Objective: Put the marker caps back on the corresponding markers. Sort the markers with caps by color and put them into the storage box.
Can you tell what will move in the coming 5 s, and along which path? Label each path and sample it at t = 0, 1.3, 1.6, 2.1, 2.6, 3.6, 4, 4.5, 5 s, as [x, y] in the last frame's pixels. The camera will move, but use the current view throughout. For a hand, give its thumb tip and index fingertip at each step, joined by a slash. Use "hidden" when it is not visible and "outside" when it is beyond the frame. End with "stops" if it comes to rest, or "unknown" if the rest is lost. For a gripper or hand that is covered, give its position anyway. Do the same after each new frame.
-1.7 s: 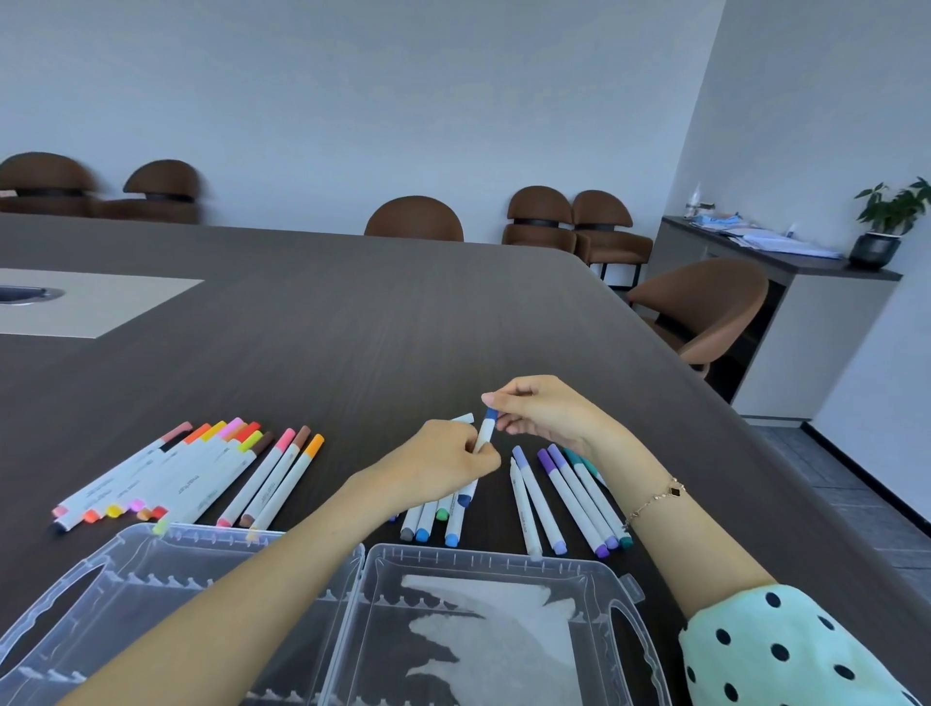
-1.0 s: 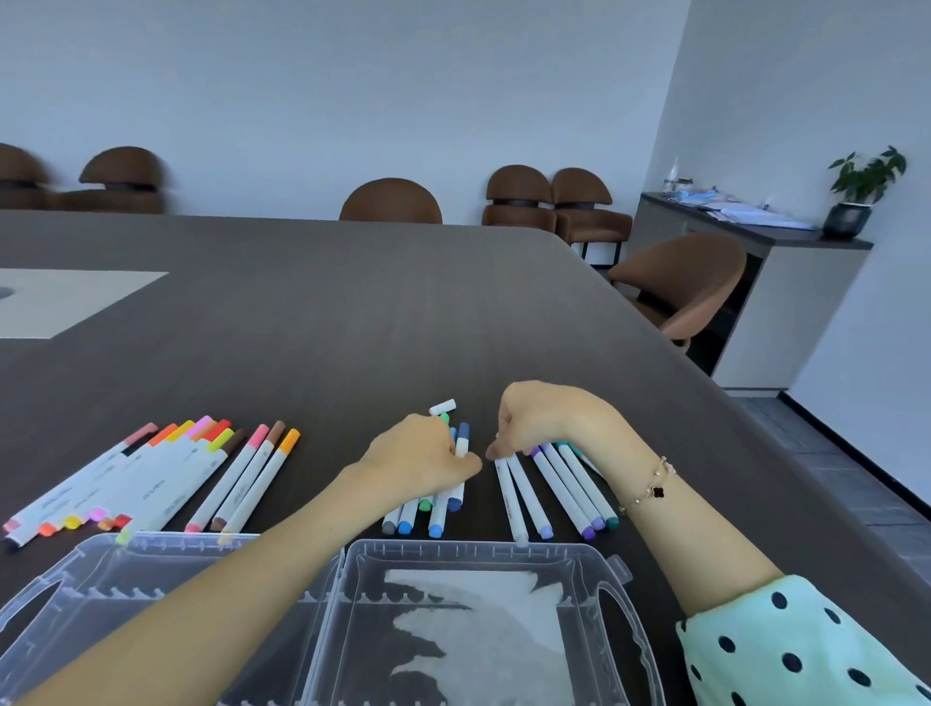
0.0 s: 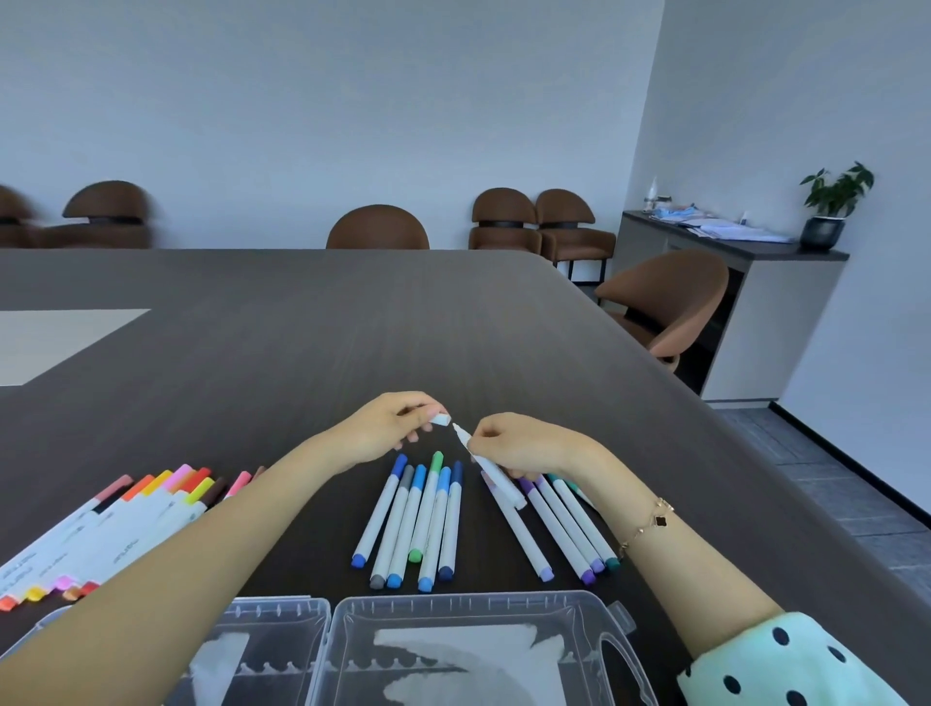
light grey marker: [490, 467] [473, 459] [474, 458] [501, 508] [487, 516] stops
clear plastic storage box: [326, 659] [326, 659] [326, 659] [326, 659] [361, 703] [379, 704] [381, 674] stops
light pink marker: [125, 525] [125, 525] [125, 525] [125, 525] [125, 525] [125, 525] [125, 525] [125, 525] [95, 530]
left hand: [434, 407]/[445, 413] [450, 398]/[449, 412] [458, 390]/[457, 402] [349, 432]/[361, 426] outside/[19, 513] [26, 548]/[26, 560] outside/[17, 554] [85, 598]/[119, 529] [52, 608]/[92, 550]
right hand: [470, 441]/[474, 458] [453, 419]/[444, 450] [454, 414]/[447, 443] [480, 469]/[499, 495] [283, 630]/[294, 592] outside/[198, 627] [211, 527]/[228, 485] [181, 468]/[193, 448] [137, 473]/[150, 471]

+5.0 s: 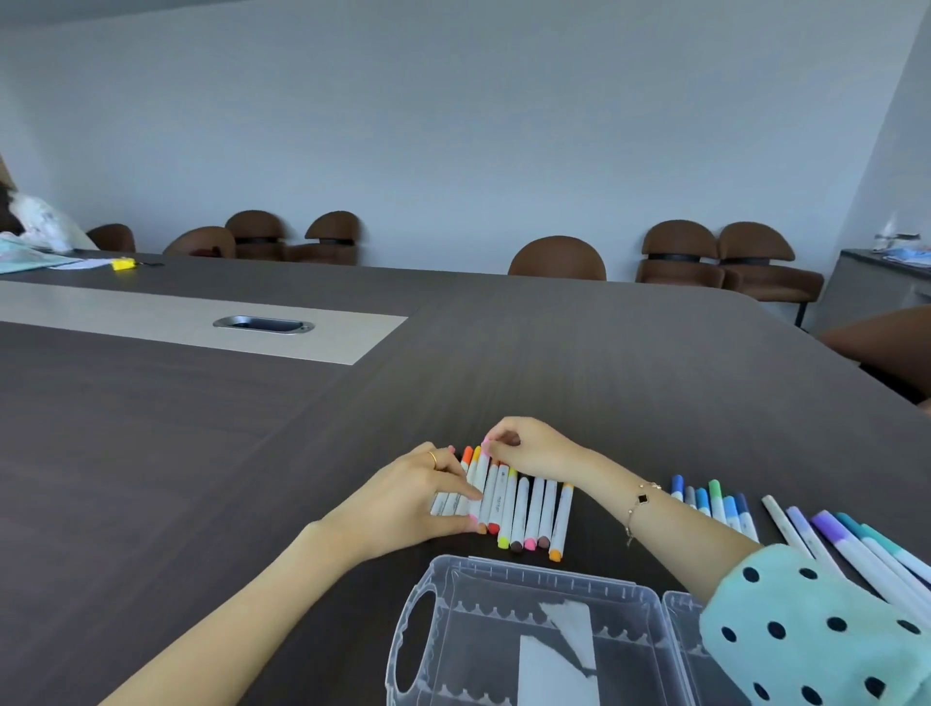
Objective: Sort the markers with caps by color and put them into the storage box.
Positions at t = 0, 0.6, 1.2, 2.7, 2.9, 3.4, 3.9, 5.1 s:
light pink marker: [480, 480] [447, 639] [440, 652] stops
hot pink marker: [534, 514] [534, 514] [534, 514] [492, 581] [470, 620] [463, 639] [462, 647] [462, 647]
dusty rose marker: [433, 482] [433, 482] [433, 482] [433, 482] [433, 482] [433, 482] [433, 482] [449, 511]
left hand: [478, 528]/[486, 495] outside/[455, 669] outside/[441, 697] [494, 666]/[497, 629] outside/[472, 688] outside [403, 574]/[421, 553] [431, 573]/[451, 540]
right hand: [482, 445]/[481, 445] [433, 585]/[450, 573] [426, 611]/[449, 569] [484, 539]/[496, 532] [454, 586]/[472, 564] [440, 606]/[465, 568] [476, 519]/[493, 529] [447, 460]/[459, 462]

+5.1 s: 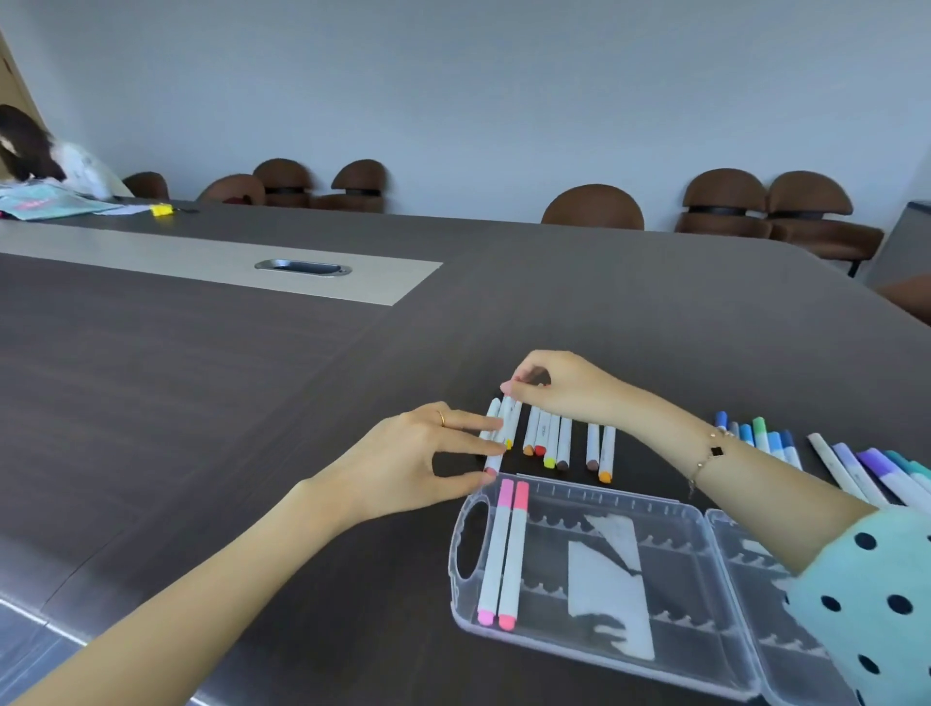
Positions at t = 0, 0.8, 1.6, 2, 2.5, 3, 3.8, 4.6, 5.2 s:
dusty rose marker: [499, 432] [537, 552] [539, 561] [538, 566] [542, 544] stops
lime yellow marker: [551, 441] [551, 441] [551, 441] [551, 441] [551, 441] [567, 410] [550, 563] [558, 568] [557, 572]
left hand: [491, 477]/[508, 451] [539, 623]/[544, 578] [547, 597]/[543, 576] [543, 601]/[543, 582] [525, 442]/[535, 422] [567, 460]/[571, 440] [562, 635]/[556, 589] [571, 617]/[559, 600] [539, 534]/[544, 526]
right hand: [500, 383]/[509, 388] [524, 484]/[535, 483] [516, 496]/[532, 492] [514, 510]/[533, 488] [613, 391]/[604, 389] [565, 388]/[556, 392] [524, 488]/[543, 486] [537, 509]/[547, 482] [571, 473]/[559, 469]

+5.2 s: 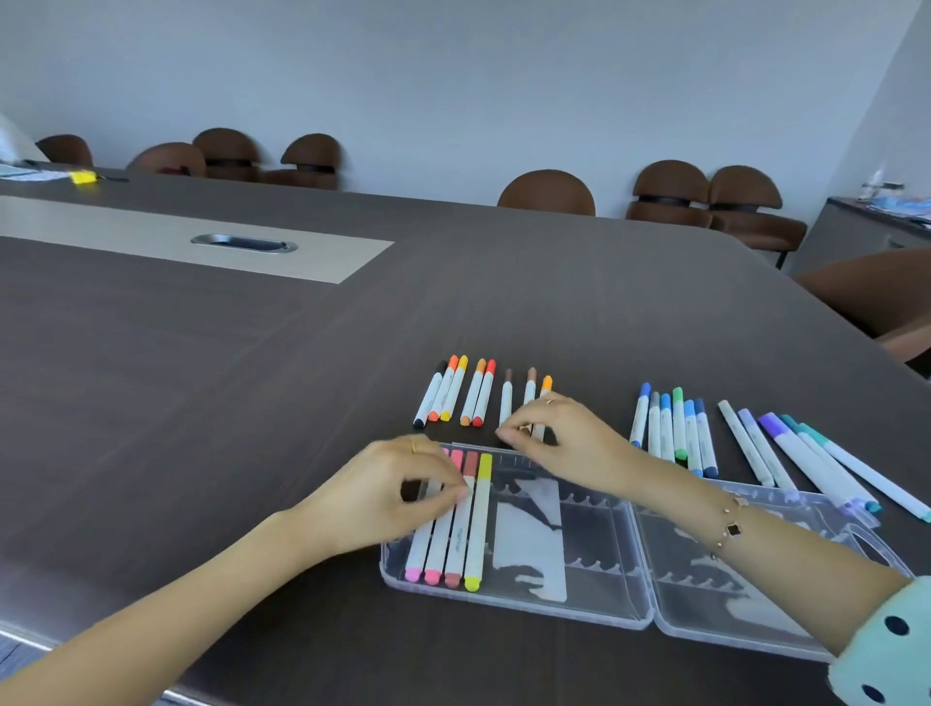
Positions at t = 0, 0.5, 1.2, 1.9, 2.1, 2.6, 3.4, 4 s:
golden yellow marker: [454, 389] [454, 389] [490, 440] [499, 526] [500, 531] [501, 509] stops
orange marker: [544, 396] [544, 396] [544, 396] [544, 396] [544, 396] [544, 396] [537, 460] [515, 527]
left hand: [465, 492]/[471, 486] [451, 420]/[460, 399] [485, 490]/[492, 470] [507, 572]/[499, 566] [507, 563]/[494, 564] [520, 420]/[529, 412] [546, 506]/[546, 482] [518, 570]/[517, 547]
right hand: [501, 437]/[491, 434] [472, 360]/[471, 348] [488, 386]/[500, 397] [482, 476]/[495, 456] [488, 479]/[496, 453] [575, 380]/[568, 377] [517, 413]/[524, 416] [500, 478]/[506, 452]

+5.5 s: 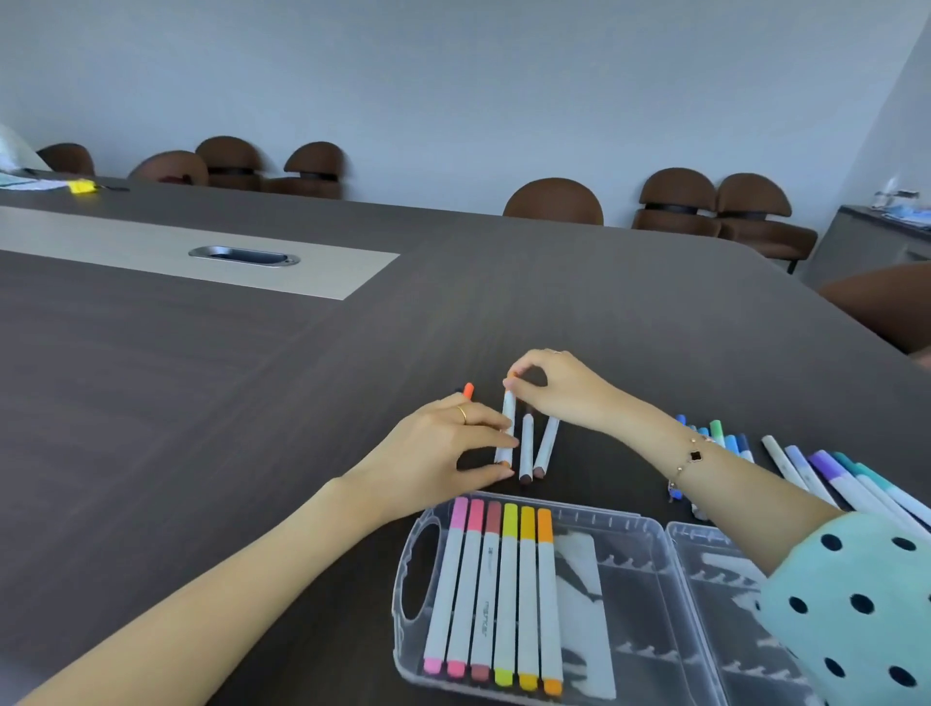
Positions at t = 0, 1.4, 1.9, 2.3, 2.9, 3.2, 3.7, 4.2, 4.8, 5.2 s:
ochre marker: [506, 424] [583, 630] [581, 634] [577, 629] [581, 636] [588, 608] stops
red-orange marker: [468, 392] [468, 392] [468, 392] [468, 392] [468, 392] [468, 392] [468, 392] [485, 418] [609, 626] [614, 657]
left hand: [505, 472]/[515, 442] [593, 674]/[575, 659] [579, 677]/[579, 656] [556, 666]/[575, 633] [572, 672]/[584, 632] [567, 645]/[580, 618] [446, 464]/[456, 440] [478, 462]/[489, 440] [617, 703]/[612, 644] [609, 682]/[603, 643]
right hand: [504, 378]/[507, 383] [541, 538]/[564, 514] [547, 524]/[564, 513] [543, 523]/[568, 512] [543, 508]/[563, 508] [541, 498]/[557, 505] [490, 378]/[487, 380] [489, 369]/[490, 379] [575, 504]/[581, 510] [565, 539]/[575, 524]

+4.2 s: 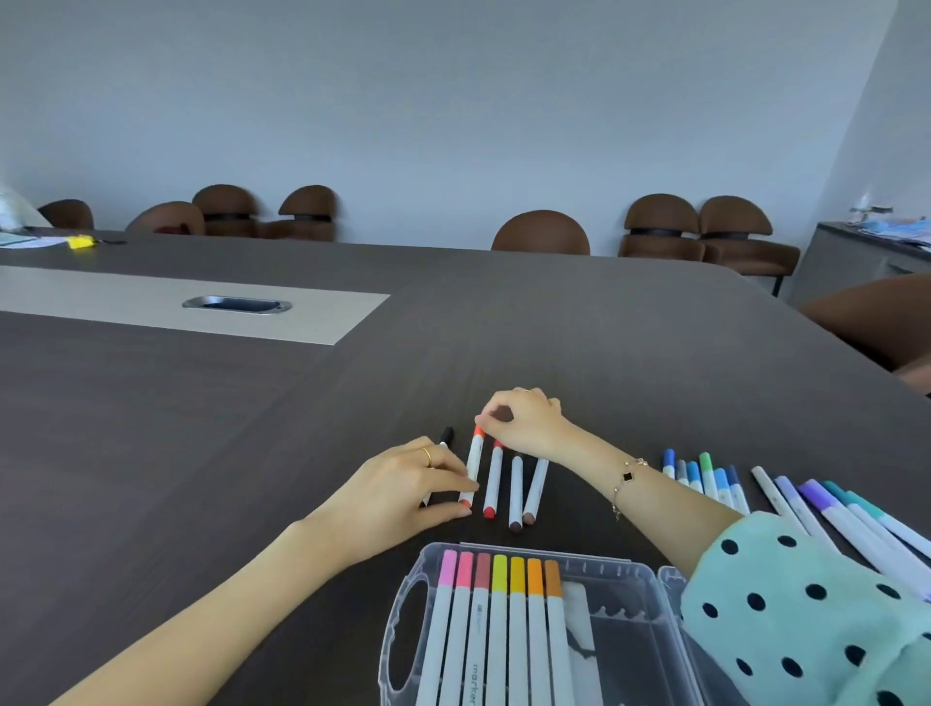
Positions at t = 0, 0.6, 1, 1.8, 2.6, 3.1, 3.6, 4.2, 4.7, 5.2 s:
red-orange marker: [473, 464] [600, 695] outside [611, 705] stops
red marker: [493, 480] [493, 480] [493, 480] [493, 480] [587, 543] outside outside [628, 690] stops
light brown marker: [535, 491] [535, 491] [535, 491] [535, 491] [535, 491] [535, 491] [535, 491] [535, 491] [566, 507] [628, 668]
left hand: [466, 512]/[477, 488] outside outside/[597, 705] [491, 509]/[503, 480] [585, 603]/[600, 576] outside outside [538, 520]/[549, 494] [585, 554]/[584, 518] outside
right hand: [476, 412]/[478, 422] [565, 552]/[572, 558] [556, 591]/[566, 574] [510, 431]/[507, 421] [571, 471]/[569, 470] [570, 598]/[577, 572] [578, 610]/[588, 582] [564, 450]/[560, 434] [553, 456]/[553, 460] [598, 579]/[593, 570]

